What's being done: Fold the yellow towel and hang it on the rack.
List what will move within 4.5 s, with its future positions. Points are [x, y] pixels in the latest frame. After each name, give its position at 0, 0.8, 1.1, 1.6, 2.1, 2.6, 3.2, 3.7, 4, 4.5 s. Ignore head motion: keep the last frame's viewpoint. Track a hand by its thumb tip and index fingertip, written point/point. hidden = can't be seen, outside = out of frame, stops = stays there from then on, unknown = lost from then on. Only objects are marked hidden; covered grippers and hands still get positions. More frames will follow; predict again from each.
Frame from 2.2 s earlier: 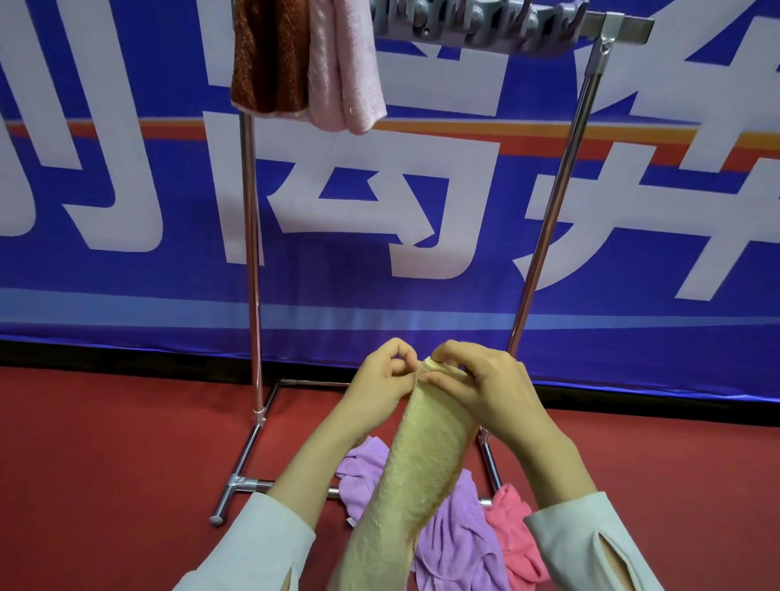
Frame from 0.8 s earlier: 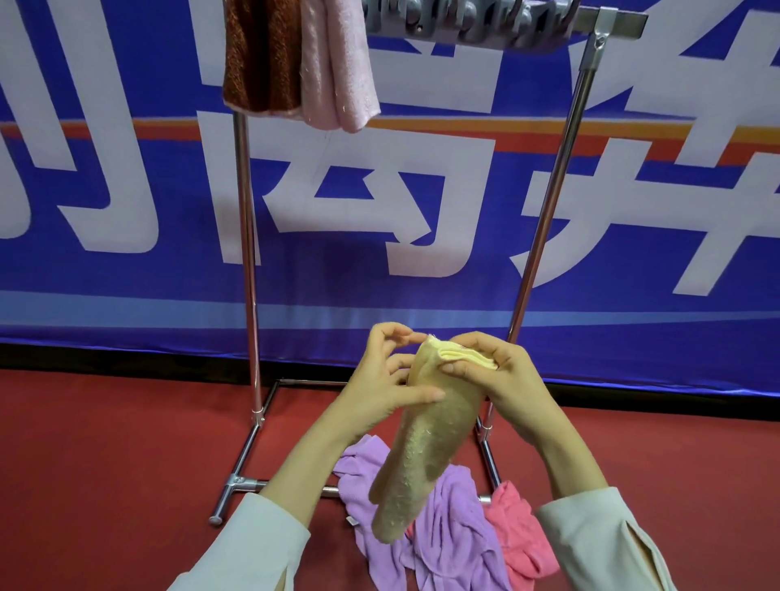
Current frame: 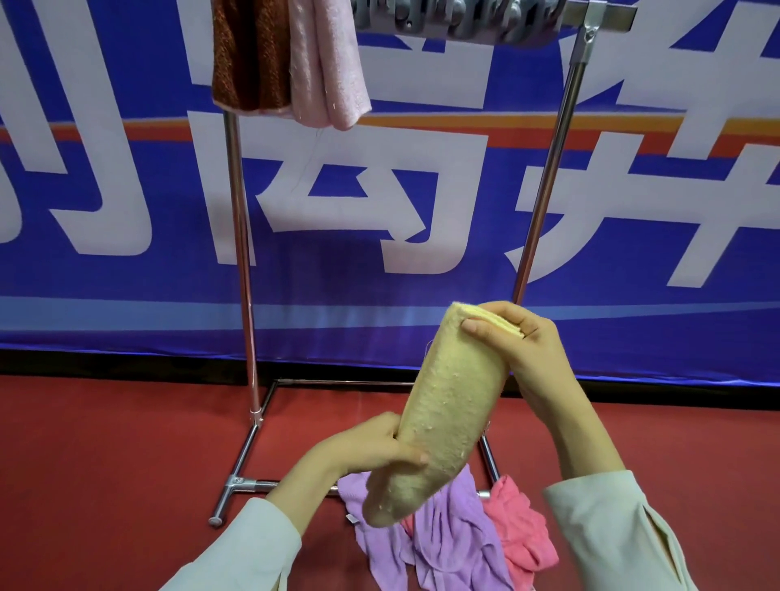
yellow towel: [441, 412] [403, 411] [401, 405] [406, 406] [408, 397] [424, 394] [410, 397] [398, 395] [392, 385] [409, 389]
left hand: [435, 462]/[433, 447] [409, 348]/[420, 339] [408, 358]/[421, 346] [412, 362]/[394, 328] [416, 364]/[393, 317] [406, 347]/[439, 372] [411, 379]/[421, 383] [390, 369]/[409, 376] [389, 356]/[411, 360] [416, 385]/[411, 350]
right hand: [458, 324]/[463, 322] [455, 381]/[460, 404] [446, 337]/[414, 354] [418, 374]/[433, 340] [419, 370]/[433, 360] [442, 330]/[453, 335] [411, 367]/[440, 364] [406, 398]/[422, 355] [399, 407]/[417, 347] [428, 337]/[438, 334]

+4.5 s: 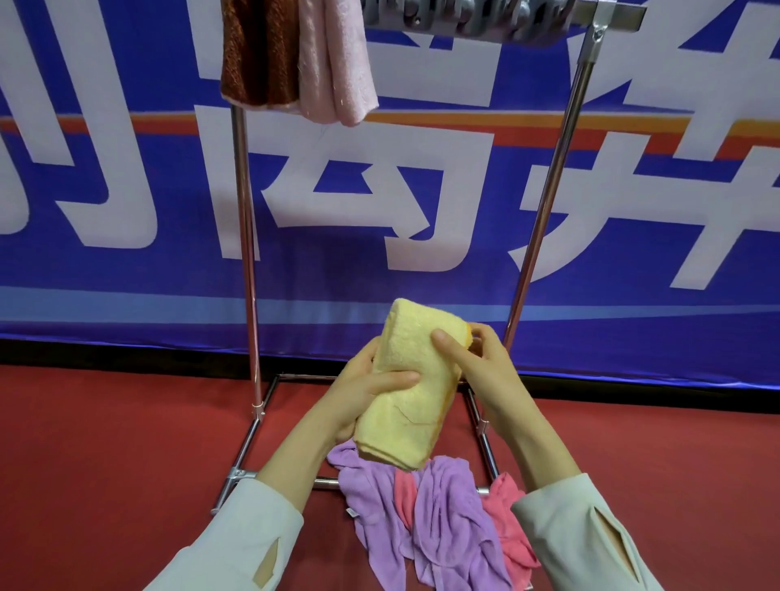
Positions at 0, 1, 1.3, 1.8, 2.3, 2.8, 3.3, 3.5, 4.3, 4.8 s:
yellow towel: [412, 384] [416, 401] [444, 399] [419, 403] [408, 406] [411, 334] [454, 82] [443, 4] [396, 9] [394, 47]
left hand: [419, 380]/[415, 346] [419, 357]/[423, 348] [429, 352]/[424, 360] [424, 341]/[434, 356] [406, 344]/[407, 352] [424, 268]/[434, 284] [456, 1]/[488, 32] outside outside [373, 5]/[400, 6]
right hand: [433, 333]/[442, 330] [438, 339]/[438, 350] [445, 342]/[450, 325] [430, 356]/[443, 302] [424, 367]/[433, 328] [456, 247]/[429, 247] [478, 14]/[427, 48] outside/[426, 0] outside [395, 2]/[396, 2]

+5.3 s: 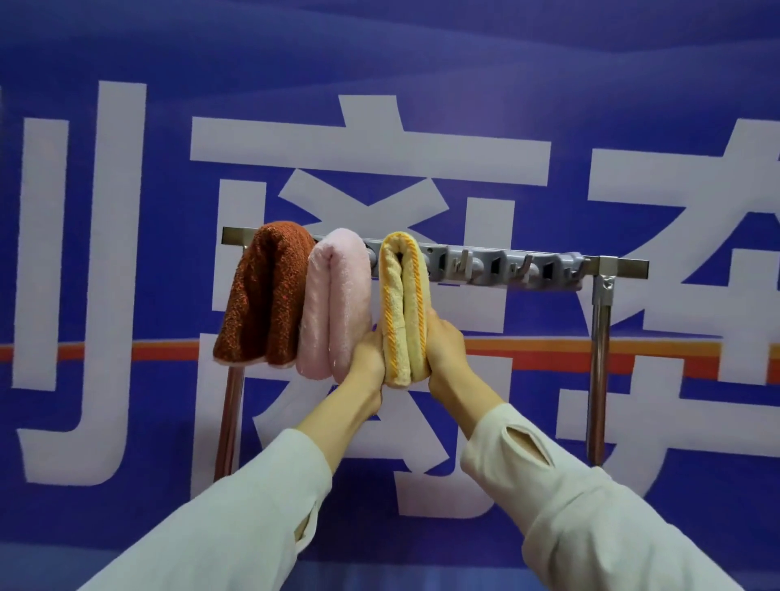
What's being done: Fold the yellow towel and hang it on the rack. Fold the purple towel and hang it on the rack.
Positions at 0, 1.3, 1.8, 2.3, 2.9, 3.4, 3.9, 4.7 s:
left hand: [385, 325]/[407, 330] [399, 360]/[379, 340] [400, 369]/[380, 342] [404, 458]/[374, 408] outside outside outside outside
right hand: [423, 309]/[409, 325] [394, 369]/[396, 356] [402, 363]/[389, 358] [497, 465]/[488, 466] outside outside outside outside

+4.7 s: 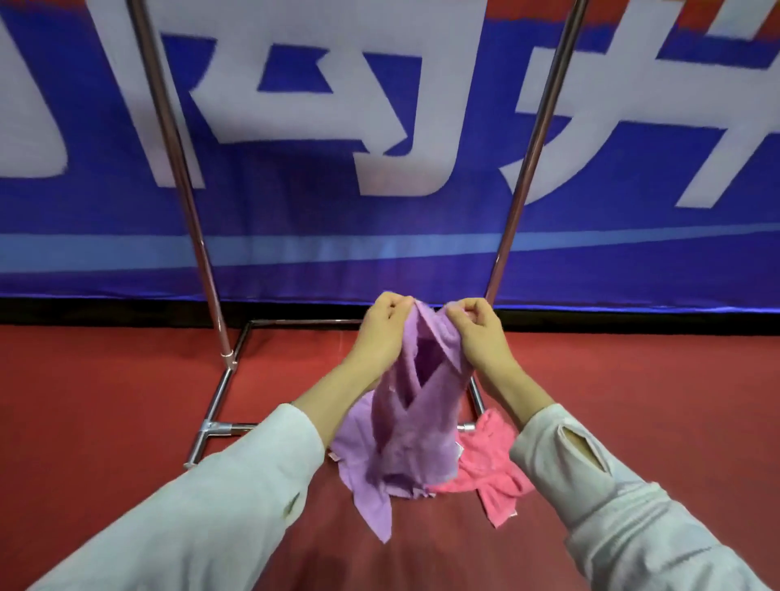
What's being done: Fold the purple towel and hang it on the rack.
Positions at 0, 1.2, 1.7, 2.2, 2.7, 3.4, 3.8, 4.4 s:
purple towel: [420, 396] [427, 393] [463, 343] [431, 406] [455, 369] [441, 399] [444, 382] [432, 401]
left hand: [409, 301]/[414, 311] [432, 236]/[420, 250] [363, 245]/[366, 259] [421, 267]/[412, 240] [399, 211]/[414, 239] [473, 281]/[463, 268] [400, 217]/[415, 237] [446, 272]/[447, 265]
right hand: [447, 303]/[448, 307] [440, 254]/[430, 249] [525, 225]/[522, 226] [459, 256]/[464, 255] [452, 249]/[453, 250] [463, 235]/[449, 256] [442, 272]/[443, 264] [446, 264]/[453, 268]

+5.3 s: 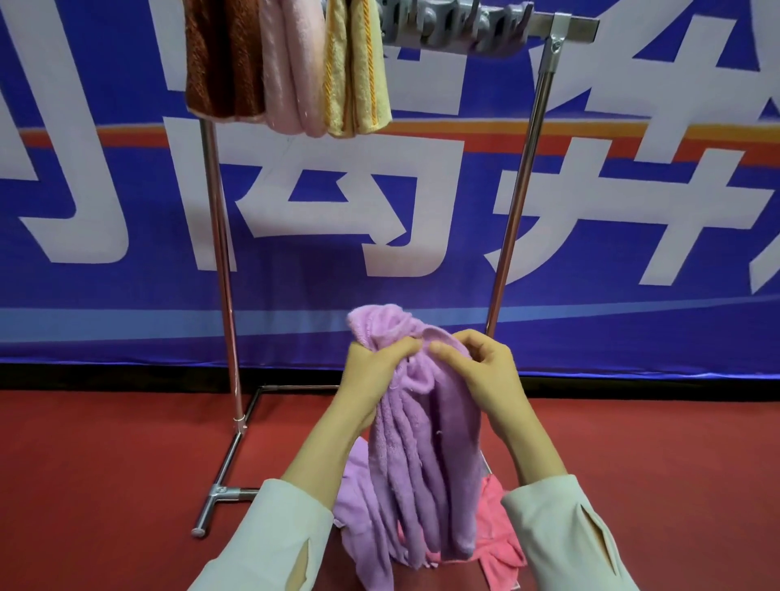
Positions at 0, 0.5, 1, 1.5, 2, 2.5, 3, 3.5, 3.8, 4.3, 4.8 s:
purple towel: [422, 433] [386, 401] [416, 444] [395, 431] [419, 452] [406, 451] [419, 449] [387, 450] [386, 430] [406, 433] [376, 434]
left hand: [419, 344]/[416, 337] [358, 321]/[353, 320] [392, 341]/[407, 342] [412, 334]/[398, 334] [411, 328]/[414, 327] [416, 330]/[441, 337] [407, 325]/[420, 333] [310, 312]/[322, 329] [324, 305]/[337, 321] [287, 328]/[300, 335] [266, 331]/[277, 337]
right hand: [430, 346]/[438, 355] [447, 354]/[455, 369] [411, 364]/[408, 343] [410, 340]/[418, 348] [436, 325]/[444, 334] [426, 333]/[437, 346] [418, 335]/[427, 355] [452, 381]/[465, 400] [488, 388]/[479, 393] [496, 367]/[527, 388] [484, 386]/[490, 386]

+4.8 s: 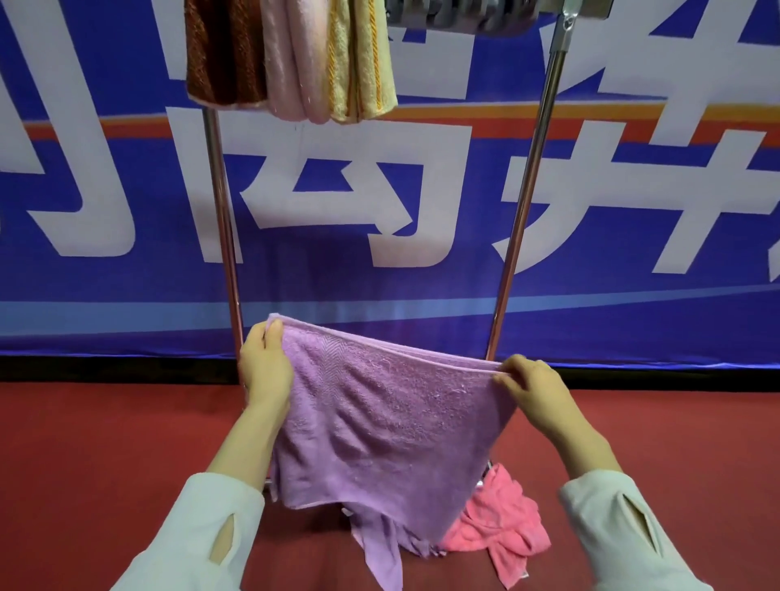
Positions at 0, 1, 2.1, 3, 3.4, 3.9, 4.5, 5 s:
purple towel: [384, 424] [390, 423] [404, 446] [429, 447] [394, 426] [375, 422] [366, 433] [364, 423]
left hand: [273, 322]/[284, 328] [279, 319]/[292, 326] [397, 327]/[405, 342] [439, 350]/[448, 335] [379, 313]/[393, 316] [363, 322]/[375, 323] [347, 322]/[359, 320] [350, 325]/[362, 323]
right hand: [493, 376]/[499, 376] [506, 370]/[507, 372] [436, 369]/[423, 355] [435, 335]/[437, 348] [421, 383]/[452, 392] [464, 395]/[475, 398] [446, 386]/[446, 391] [453, 415]/[442, 404]

